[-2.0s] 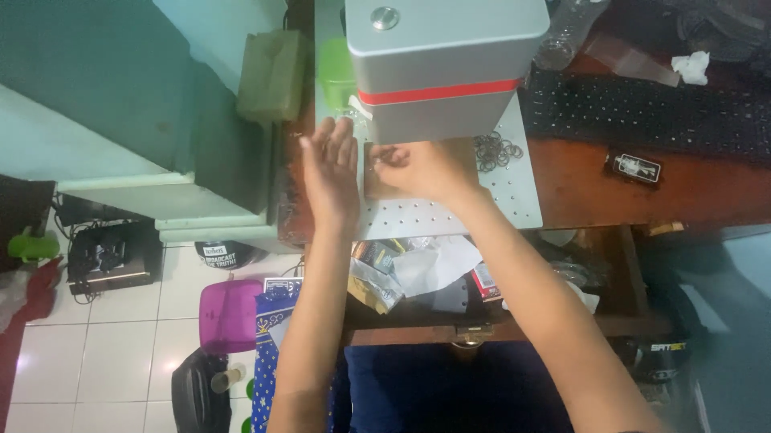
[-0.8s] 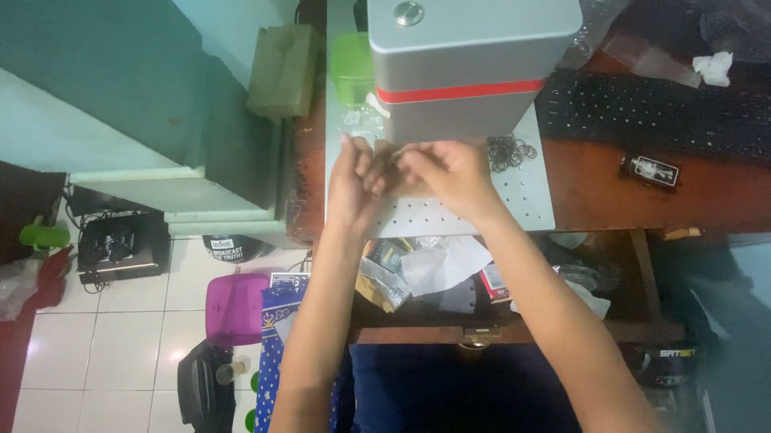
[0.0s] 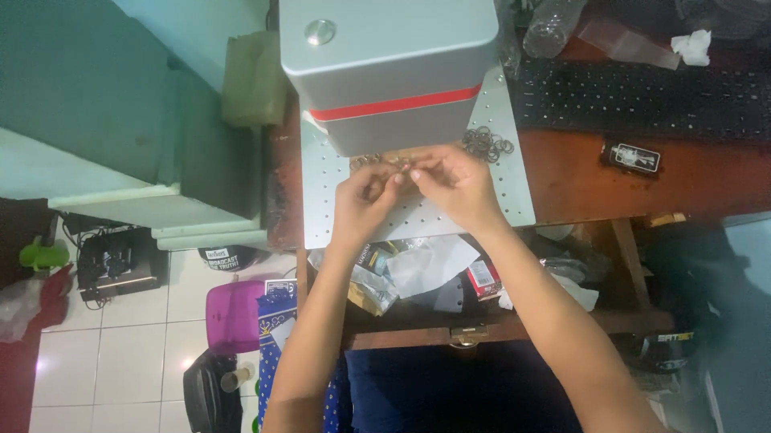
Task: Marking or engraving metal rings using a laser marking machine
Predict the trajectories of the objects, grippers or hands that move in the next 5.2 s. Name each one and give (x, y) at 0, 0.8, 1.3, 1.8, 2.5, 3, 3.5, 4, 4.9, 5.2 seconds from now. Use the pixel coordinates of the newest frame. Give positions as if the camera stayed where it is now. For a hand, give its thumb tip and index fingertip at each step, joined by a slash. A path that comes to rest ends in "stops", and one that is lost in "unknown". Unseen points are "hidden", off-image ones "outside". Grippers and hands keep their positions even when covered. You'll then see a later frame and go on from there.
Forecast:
left hand: (401, 180)/(399, 171) (399, 173)/(403, 166) (405, 178)/(409, 171) (391, 162)/(392, 157) (397, 171)/(399, 162) (397, 174)/(400, 168) (395, 172)/(398, 166) (395, 175)/(399, 165) (396, 175)/(400, 168) (400, 168)/(400, 166)
right hand: (410, 174)/(412, 158) (410, 183)/(408, 170) (414, 175)/(416, 168) (426, 164)/(428, 161) (415, 163)/(417, 155) stops

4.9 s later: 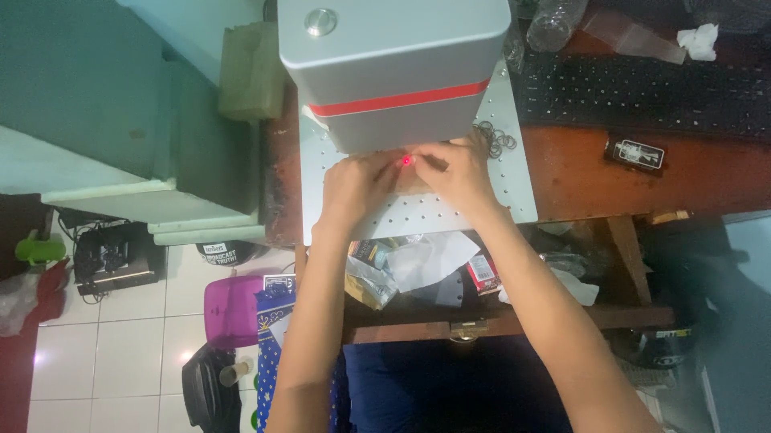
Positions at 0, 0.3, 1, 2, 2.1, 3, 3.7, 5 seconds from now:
small metal ring: (407, 160) (406, 159) (406, 161) (406, 161) (406, 161) (484, 137) hidden hidden
left hand: (396, 168)/(399, 161) (400, 161)/(399, 159) (397, 164)/(396, 161) (396, 165)/(398, 158) (396, 165)/(398, 158) (353, 139)/(367, 171) (348, 150)/(392, 135) (404, 169)/(406, 161)
right hand: (413, 156)/(413, 148) (415, 159)/(415, 150) (418, 161)/(414, 155) (417, 159)/(416, 157) (419, 158)/(414, 156) (482, 135)/(488, 133) (388, 193)/(382, 192) (413, 165)/(415, 160)

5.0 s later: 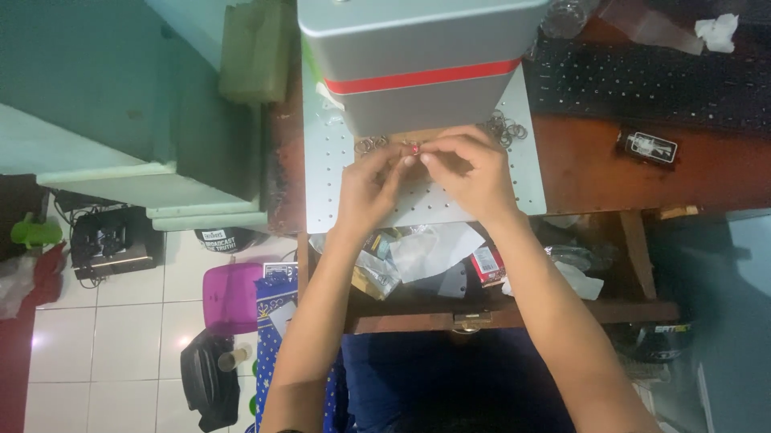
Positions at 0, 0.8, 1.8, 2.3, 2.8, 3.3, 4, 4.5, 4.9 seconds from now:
left hand: (415, 157)/(417, 149) (401, 150)/(401, 142) (406, 150)/(404, 148) (407, 152)/(405, 148) (406, 154)/(406, 150) (404, 157)/(405, 150) (401, 158)/(402, 152) (402, 160)/(406, 152) (413, 159)/(414, 153)

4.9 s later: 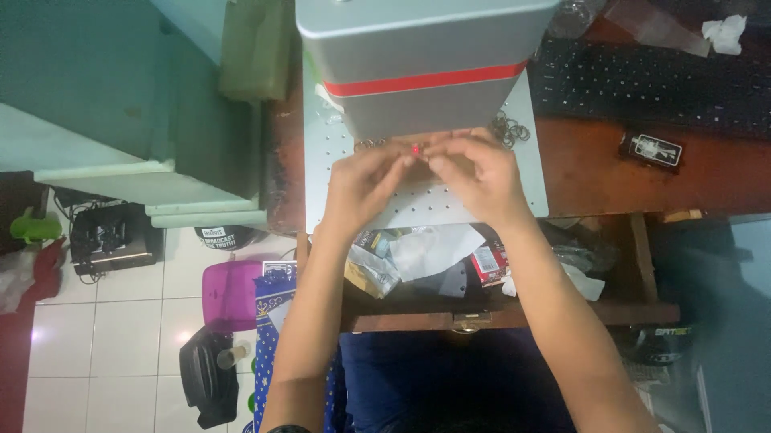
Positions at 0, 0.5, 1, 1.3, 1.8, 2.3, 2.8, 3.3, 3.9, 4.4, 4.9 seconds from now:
handful of metal rings: hidden hidden hidden hidden hidden (385, 270) (390, 245) (391, 197) (388, 197) (398, 211) hidden
small metal ring: (417, 152) (431, 194) (453, 270) (473, 328) (473, 361) (505, 140) hidden hidden hidden hidden hidden
small metal ring: hidden hidden hidden hidden hidden hidden hidden (407, 209) (399, 208) (416, 214) (428, 170)
left hand: (413, 160)/(414, 153) (424, 195)/(427, 194) (428, 275)/(448, 268) (458, 337)/(461, 313) (454, 369)/(460, 349) (354, 217)/(394, 203) (345, 213)/(395, 189) (362, 160)/(384, 152) (357, 164)/(389, 136) (370, 181)/(393, 162) (427, 174)/(422, 162)
right hand: (433, 158)/(428, 154) (437, 195)/(437, 188) (465, 271)/(463, 266) (481, 333)/(478, 318) (476, 358)/(472, 352) (506, 137)/(515, 134) (394, 261)/(393, 254) (412, 220)/(408, 209) (403, 219)/(401, 204) (414, 219)/(409, 213) (436, 158)/(424, 162)

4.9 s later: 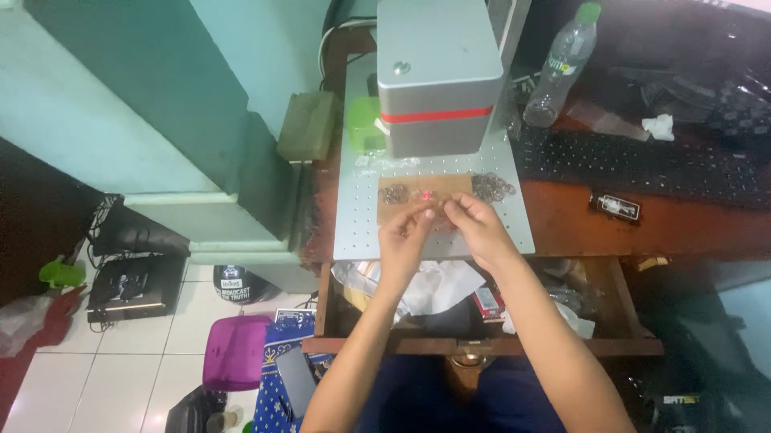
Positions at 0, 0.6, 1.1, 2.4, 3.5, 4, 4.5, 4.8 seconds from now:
small metal ring: (437, 208) (429, 193) (435, 206) (433, 208) (467, 300) (471, 309) (476, 313) (479, 311)
left hand: (437, 208)/(433, 201) (418, 198)/(428, 190) (430, 210)/(432, 205) (434, 207)/(433, 203) (458, 305)/(459, 293) (457, 307)/(461, 298) (464, 309)/(470, 302) (456, 313)/(463, 302)
right hand: (443, 200)/(434, 204) (439, 188)/(438, 182) (444, 195)/(439, 198) (432, 199)/(427, 205) (478, 294)/(474, 290) (486, 302)/(482, 300) (493, 314)/(488, 310) (492, 312)/(492, 308)

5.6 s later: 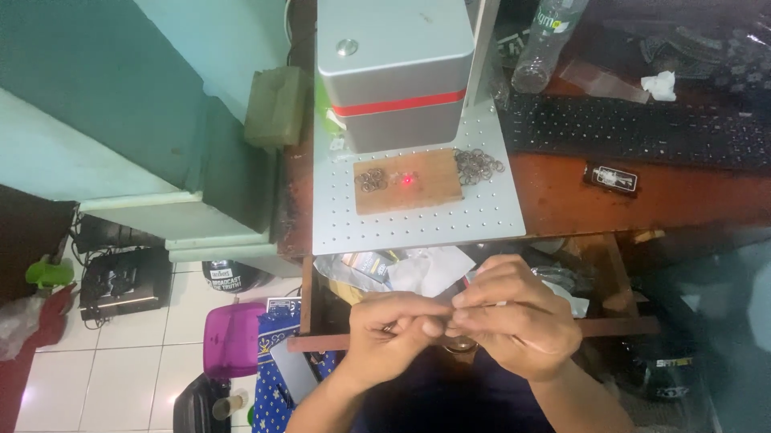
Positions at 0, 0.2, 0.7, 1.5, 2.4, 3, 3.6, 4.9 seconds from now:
small metal ring: (449, 321) (458, 325) (445, 322) (447, 329) (454, 350) (419, 272) (422, 277) (406, 181)
left hand: (438, 327)/(449, 312) (447, 328)/(451, 316) (434, 317)/(442, 314) (428, 329)/(440, 322) (429, 355)/(435, 342) (411, 270)/(416, 265) (417, 274)/(420, 271) (402, 183)/(402, 177)
right hand: (446, 332)/(457, 314) (457, 337)/(463, 315) (458, 321)/(453, 308) (456, 323)/(452, 317) (473, 353)/(468, 347) (425, 272)/(425, 261) (429, 278)/(427, 275) (414, 179)/(414, 177)

